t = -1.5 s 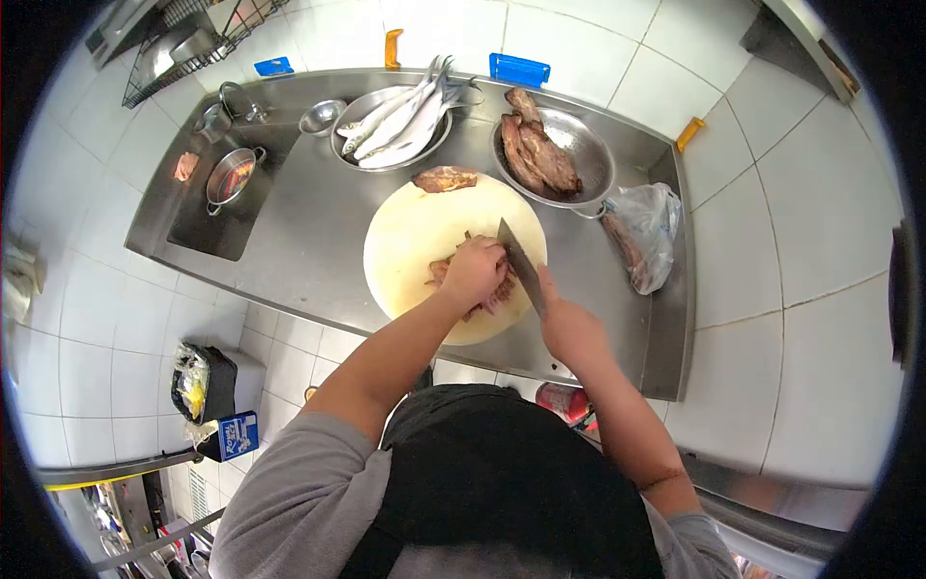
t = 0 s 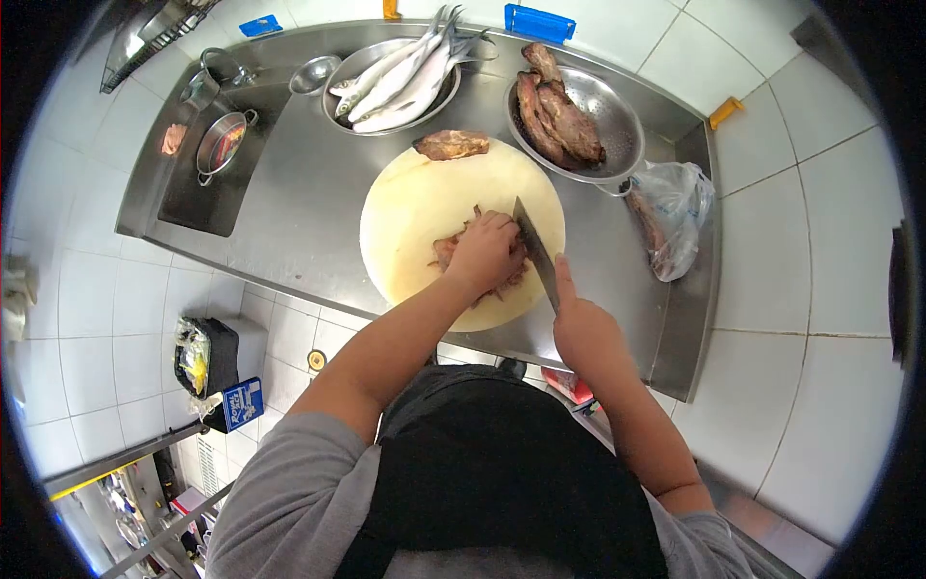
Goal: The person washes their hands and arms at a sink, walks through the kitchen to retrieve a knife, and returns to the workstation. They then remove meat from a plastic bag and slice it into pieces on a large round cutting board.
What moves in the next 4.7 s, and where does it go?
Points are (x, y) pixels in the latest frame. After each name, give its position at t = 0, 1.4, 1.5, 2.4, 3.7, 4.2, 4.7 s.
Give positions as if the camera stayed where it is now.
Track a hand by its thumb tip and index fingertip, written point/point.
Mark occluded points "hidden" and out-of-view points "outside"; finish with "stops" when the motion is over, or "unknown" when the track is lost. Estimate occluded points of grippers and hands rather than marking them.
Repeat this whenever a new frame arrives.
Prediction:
steel cleaver: (535, 250) (475, 254) (477, 254) (472, 258) (464, 236) (465, 254) (458, 255)
pile of cured meat slices: (480, 258) (466, 276) stops
left hand: (517, 253)/(514, 235) (469, 262)/(460, 242) (470, 263)/(459, 243) (461, 260)/(456, 243) (458, 256)/(453, 246) (450, 260)/(447, 248) (456, 267)/(450, 249)
right hand: (570, 313)/(569, 260) (518, 315)/(506, 257) (520, 315)/(507, 259) (516, 318)/(503, 263) (501, 286)/(495, 238) (512, 311)/(505, 266) (498, 303)/(501, 294)

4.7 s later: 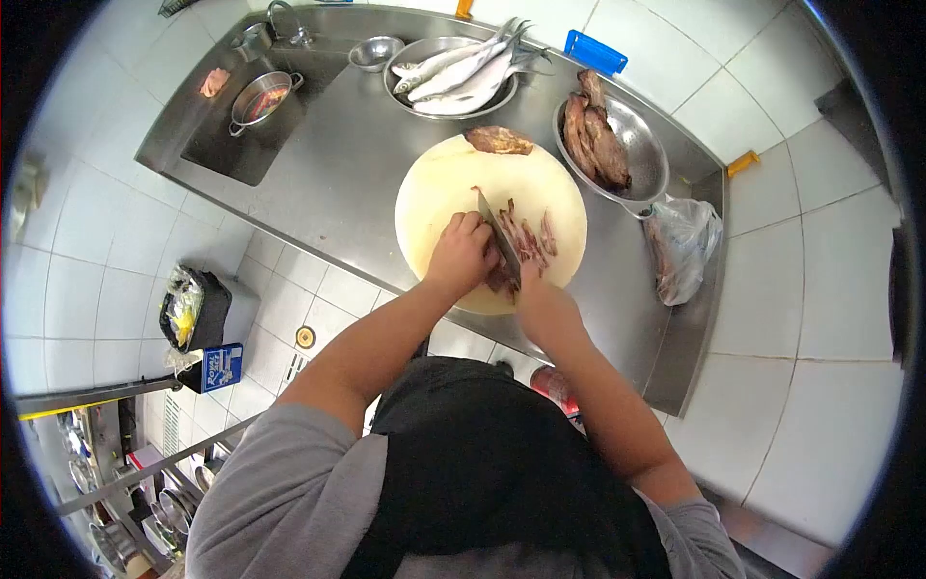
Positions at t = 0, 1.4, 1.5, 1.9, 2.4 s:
steel cleaver: (499, 239) (520, 268) (519, 261) (506, 246) (522, 266)
right hand: (529, 289)/(533, 282) (546, 319)/(553, 304) (545, 313)/(554, 297) (533, 291)/(539, 284) (550, 317)/(560, 300)

